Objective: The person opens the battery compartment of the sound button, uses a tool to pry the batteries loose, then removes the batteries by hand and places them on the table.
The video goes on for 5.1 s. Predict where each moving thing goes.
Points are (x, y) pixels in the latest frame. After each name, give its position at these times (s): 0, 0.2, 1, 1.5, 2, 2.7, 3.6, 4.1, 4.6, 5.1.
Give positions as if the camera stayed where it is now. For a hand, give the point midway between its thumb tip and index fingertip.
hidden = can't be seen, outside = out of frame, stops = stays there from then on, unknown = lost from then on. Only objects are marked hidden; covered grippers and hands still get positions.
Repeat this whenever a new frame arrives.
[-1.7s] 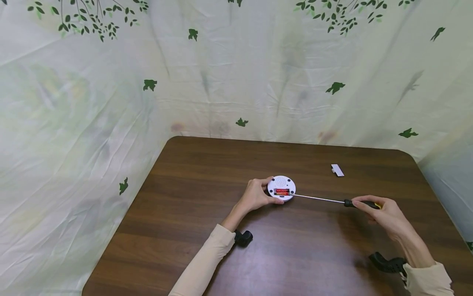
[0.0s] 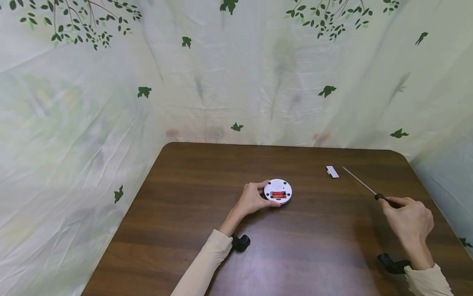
screwdriver with black and yellow handle: (375, 195) (375, 196) (361, 208) stops
red battery: (278, 193) (278, 193) (278, 193) (278, 193) (278, 193) (278, 193) (280, 194) (285, 192) (319, 175) (379, 162)
right hand: (377, 199) (377, 201) (356, 216) (357, 206) (307, 186) (277, 191) (280, 194) (282, 193) (315, 178) (373, 163)

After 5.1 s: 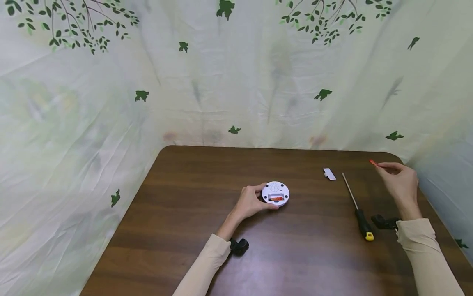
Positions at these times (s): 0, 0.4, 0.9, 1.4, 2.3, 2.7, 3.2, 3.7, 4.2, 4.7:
red battery: (374, 164) (379, 170) (378, 175) stops
right hand: (369, 165) (377, 173) (376, 179) (375, 173) (285, 183) (274, 195) stops

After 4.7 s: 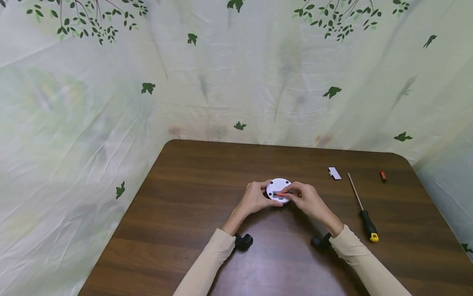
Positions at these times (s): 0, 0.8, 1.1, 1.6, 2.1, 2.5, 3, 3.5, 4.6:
red battery: (281, 194) (278, 196) (290, 190) (319, 180) (357, 177) (382, 174) (406, 171) (408, 173) (397, 178)
right hand: (276, 194) (273, 195) (287, 192) (314, 182) (353, 178) (380, 176) (402, 172) (404, 175) (394, 179)

